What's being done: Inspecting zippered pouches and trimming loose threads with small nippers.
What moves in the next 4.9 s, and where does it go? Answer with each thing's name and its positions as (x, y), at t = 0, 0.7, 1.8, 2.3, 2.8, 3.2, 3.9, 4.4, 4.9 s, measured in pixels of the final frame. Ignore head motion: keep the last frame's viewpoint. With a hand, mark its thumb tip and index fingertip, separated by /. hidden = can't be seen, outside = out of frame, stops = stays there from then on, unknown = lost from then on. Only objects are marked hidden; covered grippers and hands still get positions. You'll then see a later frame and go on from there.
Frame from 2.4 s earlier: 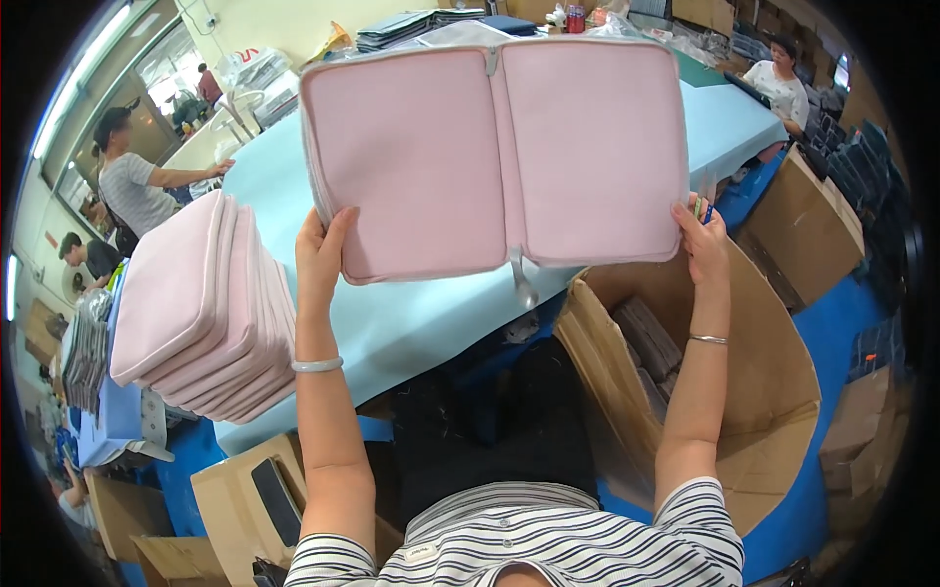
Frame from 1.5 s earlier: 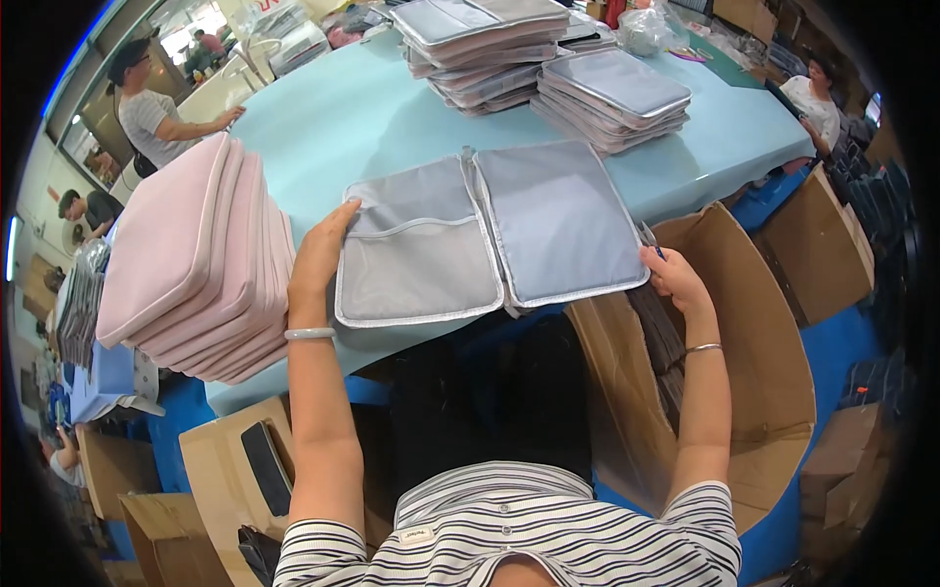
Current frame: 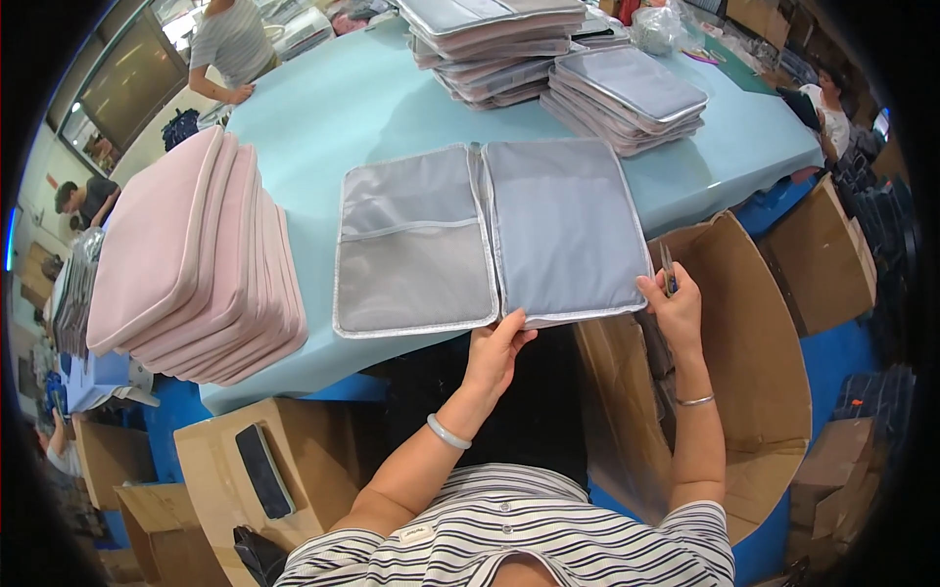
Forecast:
small blue-handled thread nippers: (668, 271) (647, 279) (667, 284) (665, 291) (667, 290) (667, 291) (684, 285) (684, 279) (662, 281)
left hand: (519, 309)/(520, 305) (499, 307)/(501, 307) (511, 313)/(506, 312) (484, 315)/(483, 313) (470, 323)/(478, 340) (484, 340)/(488, 327) (494, 328)/(505, 316) (500, 329)/(505, 316) (520, 386)/(518, 375)
right hand: (642, 276)/(660, 291) (634, 293)/(644, 289) (657, 286)/(667, 285) (657, 290)/(666, 292) (661, 290)/(671, 290) (661, 289)/(670, 289) (678, 280)/(687, 286) (676, 278)/(684, 281) (653, 281)/(662, 281)

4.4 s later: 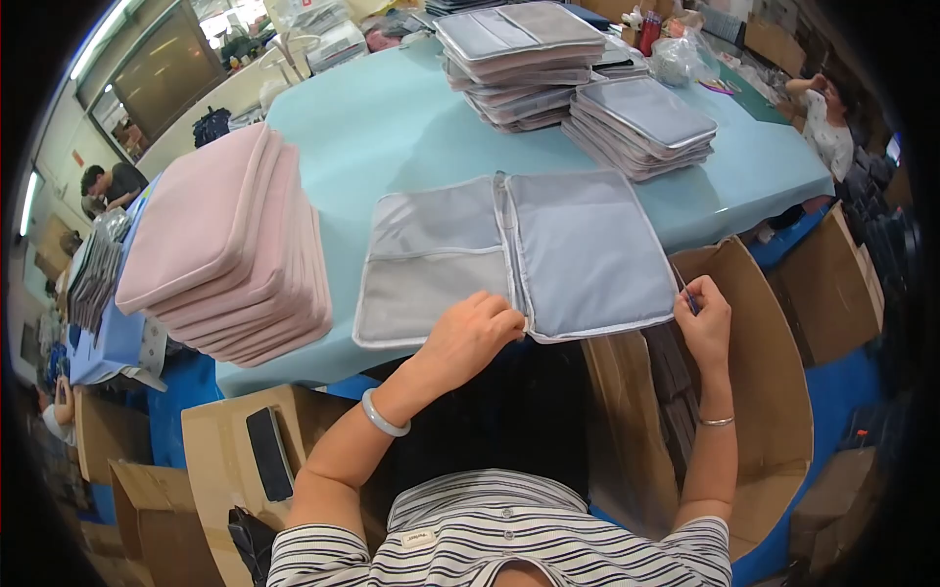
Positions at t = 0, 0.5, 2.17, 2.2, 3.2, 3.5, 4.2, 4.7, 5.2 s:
small blue-handled thread nippers: (687, 296) (667, 300) (582, 355) (579, 356) (578, 353) (578, 354) (569, 361) (698, 268) (647, 199)
left hand: (513, 335)/(517, 322) (528, 390)/(527, 378) (421, 385)/(411, 398) (421, 385)/(412, 399) (418, 390)/(410, 387) (423, 383)/(412, 385) (390, 337)/(379, 341) (468, 222)/(464, 200) (533, 185)/(527, 181)
right hand: (680, 295)/(688, 298) (659, 300)/(668, 300) (549, 346)/(558, 353) (549, 346)/(557, 352) (546, 344)/(553, 352) (548, 344)/(556, 351) (537, 359)/(543, 368) (672, 273)/(665, 282) (636, 196)/(635, 216)

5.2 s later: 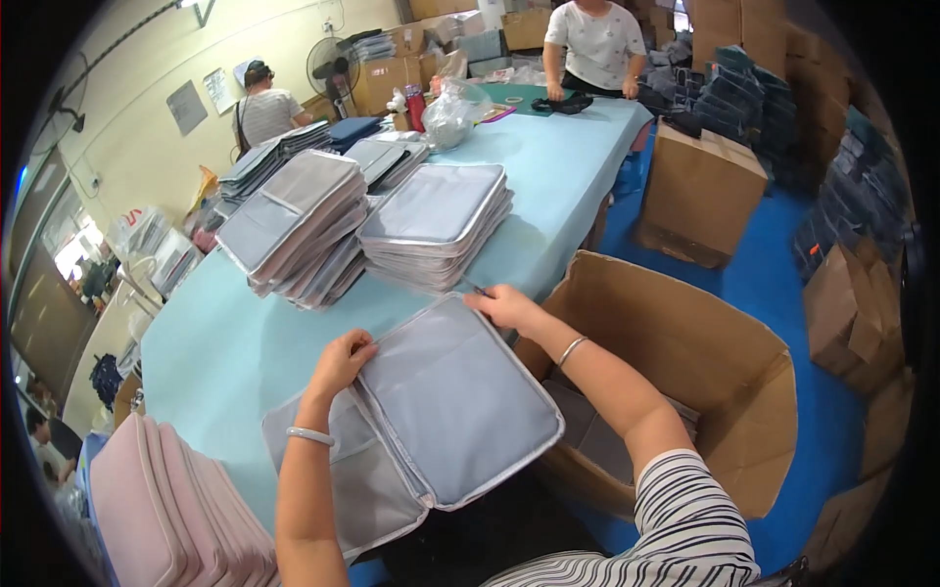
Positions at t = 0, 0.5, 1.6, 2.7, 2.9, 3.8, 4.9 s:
pink zippered pouch with gray lining: (394, 433) (374, 448) (396, 452) (424, 434) (425, 435) (418, 430) (435, 419)
small blue-handled thread nippers: (476, 289) (458, 289) (451, 296) (463, 283) (421, 293) (344, 354) (357, 358)
left hand: (371, 347)/(365, 345) (364, 363)/(361, 348) (362, 373)/(363, 369) (347, 383)/(343, 387) (350, 386)/(346, 385) (331, 388)/(321, 385) (289, 430)/(289, 426)
right hand: (464, 295)/(476, 310) (451, 317)/(458, 308) (452, 309)/(462, 291) (461, 283)/(461, 278) (409, 306)/(412, 305) (361, 370)/(363, 353) (375, 364)/(368, 352)

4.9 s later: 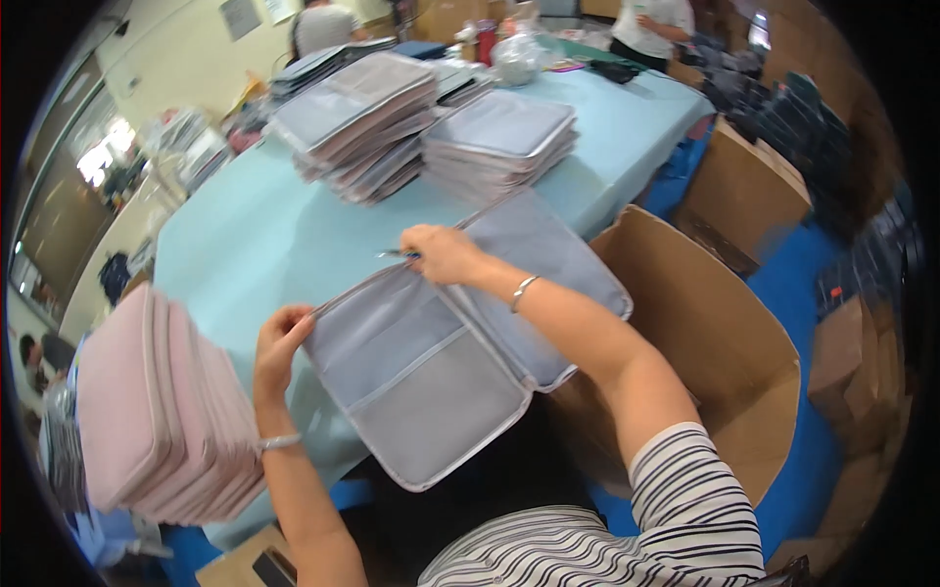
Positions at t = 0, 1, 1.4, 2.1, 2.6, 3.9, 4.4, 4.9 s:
pink zippered pouch with gray lining: (467, 330) (453, 330) (455, 335) (458, 331) (450, 338) (507, 287) (459, 306) (432, 329)
small blue-handled thread nippers: (399, 254) (376, 274) (371, 271) (438, 473) (433, 474) (619, 333) (575, 384) (553, 379)
left hand: (312, 317)/(312, 313) (294, 316)/(290, 321) (293, 326)/(289, 333) (291, 317)/(286, 322) (279, 312)/(277, 317) (478, 337)/(493, 337) (457, 368)/(454, 352) (423, 371)/(428, 361)
right hand: (416, 263)/(412, 250) (395, 260)/(392, 255) (390, 272)/(388, 260) (453, 458)/(451, 448) (448, 455)/(447, 451) (593, 334)/(594, 337) (541, 398)/(555, 354) (514, 411)/(521, 365)

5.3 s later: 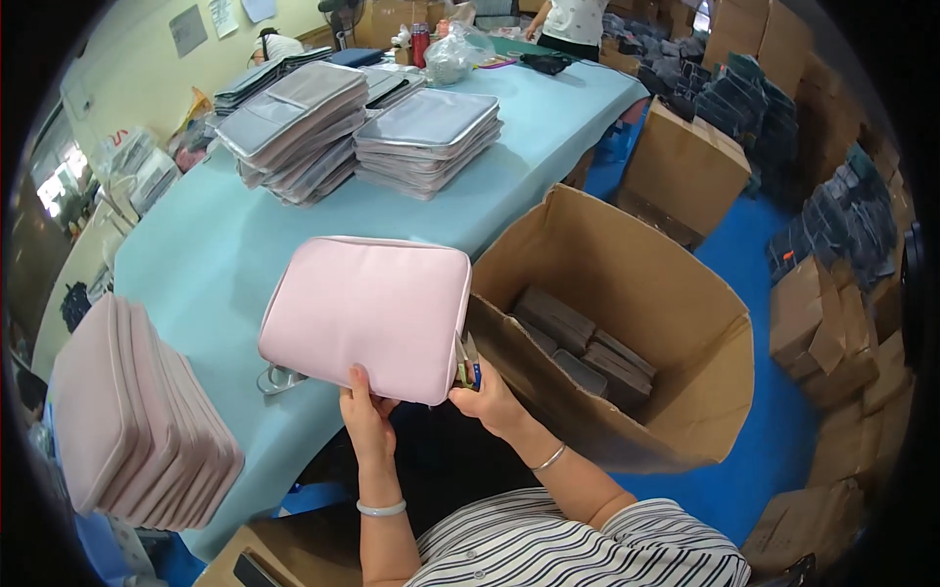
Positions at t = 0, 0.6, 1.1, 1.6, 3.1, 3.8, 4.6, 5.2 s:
pink zippered pouch with gray lining: (367, 317) (356, 324) (356, 336) (360, 343) (354, 328) (340, 318) (351, 339) (371, 354)
small blue-handled thread nippers: (470, 365) (479, 327) (485, 300) (484, 301) (472, 279) (462, 363) (484, 314) (499, 267)
left hand: (351, 363)/(363, 353) (353, 371)/(351, 362) (352, 388)/(344, 374) (327, 390)/(334, 373) (354, 374)/(352, 363) (386, 351)/(369, 340) (355, 405)/(355, 380) (332, 425)/(334, 395)
right hand: (446, 390)/(439, 357) (444, 361)/(437, 358) (471, 300)/(466, 303) (471, 306)/(464, 309) (457, 274)/(463, 272) (436, 373)/(453, 366) (465, 321)/(473, 320) (475, 273)/(484, 273)

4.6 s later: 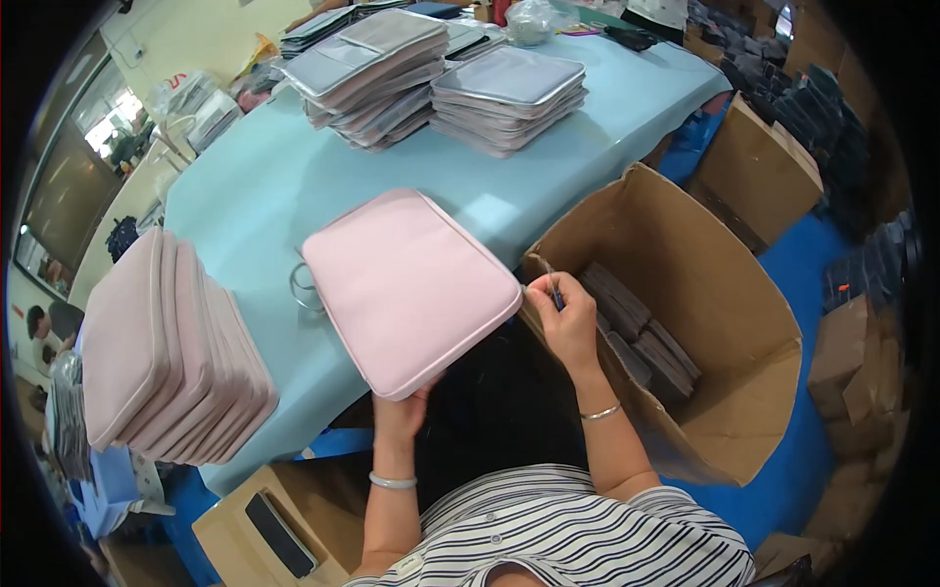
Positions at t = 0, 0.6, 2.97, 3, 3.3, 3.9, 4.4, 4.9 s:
pink zippered pouch with gray lining: (410, 291) (428, 310) (419, 264) (420, 250) (389, 152) (406, 249) stops
small blue-handled thread nippers: (552, 286) (575, 239) (538, 286) (544, 277) (538, 244) (578, 248) (544, 242) (537, 253)
left hand: (403, 359)/(406, 332) (375, 378)/(382, 346) (361, 370)/(373, 349) (362, 370)/(374, 348) (351, 362)/(366, 340) (352, 347)/(358, 338) (344, 328)/(329, 316) (347, 321)/(331, 306)
right hand: (532, 290)/(540, 291) (550, 242)/(559, 243) (503, 307)/(508, 284) (509, 297)/(516, 271) (505, 245)/(502, 213) (550, 258)/(549, 243) (525, 239)/(523, 243) (512, 273)/(508, 252)

